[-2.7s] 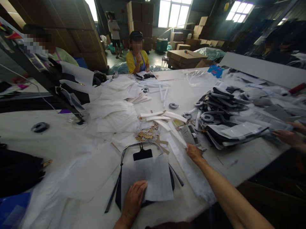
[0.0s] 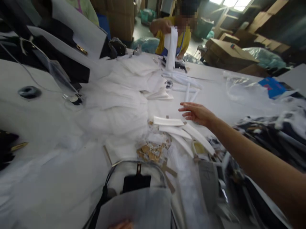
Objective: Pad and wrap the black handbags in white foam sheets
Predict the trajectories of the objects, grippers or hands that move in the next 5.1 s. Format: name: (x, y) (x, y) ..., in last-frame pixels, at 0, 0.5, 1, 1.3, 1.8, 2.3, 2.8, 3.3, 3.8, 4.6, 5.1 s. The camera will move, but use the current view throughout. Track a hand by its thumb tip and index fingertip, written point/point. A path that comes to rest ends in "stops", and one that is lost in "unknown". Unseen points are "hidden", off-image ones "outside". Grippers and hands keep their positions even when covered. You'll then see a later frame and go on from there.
thin white foam sheet: hidden outside outside (139, 223) (137, 222) (137, 217) (136, 221) (137, 227) outside outside outside
right hand: (184, 109)/(182, 107) (189, 222)/(180, 202) outside outside outside outside (136, 226)/(131, 218) (137, 218)/(135, 204) (135, 228)/(140, 199) outside/(143, 218) (138, 208)/(145, 210)

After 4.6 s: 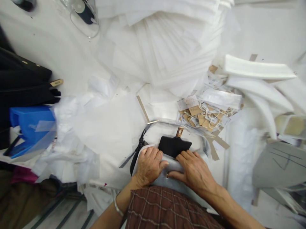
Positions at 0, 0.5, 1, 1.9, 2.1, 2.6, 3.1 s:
black handbag: (170, 167) (169, 167) (169, 168) (169, 172) (169, 178) stops
thin white foam sheet: (168, 175) (168, 173) (168, 174) (160, 180) (159, 184) (157, 177) (162, 176)
left hand: (169, 162)/(162, 154) (167, 158)/(157, 155) (167, 158)/(158, 153) (157, 155)/(159, 146) (156, 154)/(161, 147) (162, 200)/(165, 193) (160, 190)/(164, 186)
right hand: (169, 173)/(179, 165) (174, 157)/(180, 159) (177, 149)/(190, 136) (175, 180)/(168, 176) (172, 186)/(164, 181) (169, 180)/(167, 173) (166, 188)/(163, 182)

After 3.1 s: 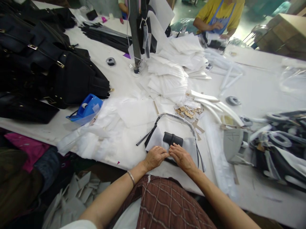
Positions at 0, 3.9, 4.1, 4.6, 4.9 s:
black handbag: (172, 145) (175, 139) (174, 139) (173, 136) (172, 137)
thin white foam sheet: (167, 146) (170, 139) (174, 141) (171, 138) (170, 139)
right hand: (171, 153)/(168, 150) (182, 153)/(175, 145) (181, 152)/(174, 144) (180, 151)/(174, 144) (176, 154)/(176, 144)

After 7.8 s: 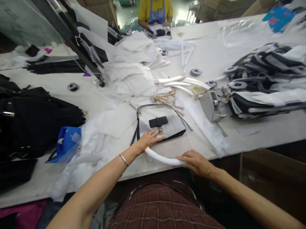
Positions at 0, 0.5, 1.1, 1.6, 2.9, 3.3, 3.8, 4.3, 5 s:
thin white foam sheet: (163, 129) (161, 128) (160, 129) (158, 128) (146, 129) (154, 129) (158, 128) (156, 127) (154, 126)
white foam tube: (165, 160) (168, 138) (174, 136) (175, 135) hidden hidden hidden hidden hidden
thick white foam strip: (197, 83) (197, 83) (197, 83) (197, 83) (197, 83) (197, 83) (197, 83) (194, 83) (156, 131)
left hand: (154, 140)/(165, 137) (158, 145)/(165, 130) (157, 139)/(165, 133) (158, 139)/(165, 131) (160, 139)/(163, 133) stops
right hand: (184, 167)/(176, 160) (172, 137)/(171, 136) (174, 136)/(175, 139) (170, 135)/(172, 136) (150, 132)/(148, 125) (166, 136)/(160, 127) (179, 93)/(177, 90) (195, 81)/(197, 80) (156, 126)/(155, 127)

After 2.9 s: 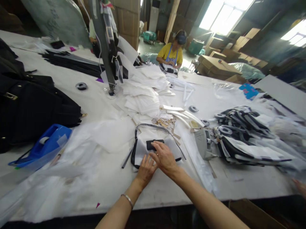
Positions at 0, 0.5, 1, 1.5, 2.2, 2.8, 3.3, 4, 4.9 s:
thin white foam sheet: (146, 149) (152, 152) (156, 151) (155, 150) (152, 148) (159, 149) (161, 150) (158, 152) (156, 152)
thick white foam strip: (194, 118) (194, 118) (194, 118) (193, 117) (154, 154) (155, 157) (155, 156) (157, 158) (157, 159)
right hand: (151, 155)/(151, 147) (163, 162)/(159, 151) (182, 123)/(180, 120) (194, 116)/(196, 115) (156, 149)/(154, 150) (156, 151)/(155, 152) (156, 154)/(154, 155) (161, 169)/(157, 154) (163, 165)/(158, 154)

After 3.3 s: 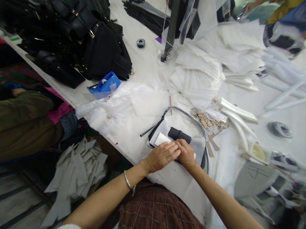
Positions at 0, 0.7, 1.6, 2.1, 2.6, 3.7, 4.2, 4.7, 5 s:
black handbag: (178, 142) (177, 143) (176, 142) (177, 141) (176, 141) (169, 137) (170, 137) (172, 137) (173, 138)
thin white foam sheet: (182, 145) (177, 143) (176, 142) (177, 142) (176, 141) (169, 137) (170, 136) (172, 136) (173, 138)
thick white foam strip: (172, 145) (173, 148) (173, 149) (175, 149) (175, 148) (167, 138) stops
left hand: (169, 158)/(177, 153) (170, 153)/(175, 146) (166, 156)/(174, 154) (165, 154)/(173, 154) (164, 152)/(172, 153) (164, 147)/(172, 147) (162, 144)/(168, 146) (163, 144)/(169, 145) (164, 145)/(170, 146)
right hand: (175, 144)/(172, 143) (171, 160)/(175, 144) (175, 158)/(177, 146) (185, 163)/(184, 162) (185, 159)/(184, 157) (176, 148)/(173, 150) (171, 160)/(167, 161) (230, 202)/(233, 203) (229, 200)/(228, 202)

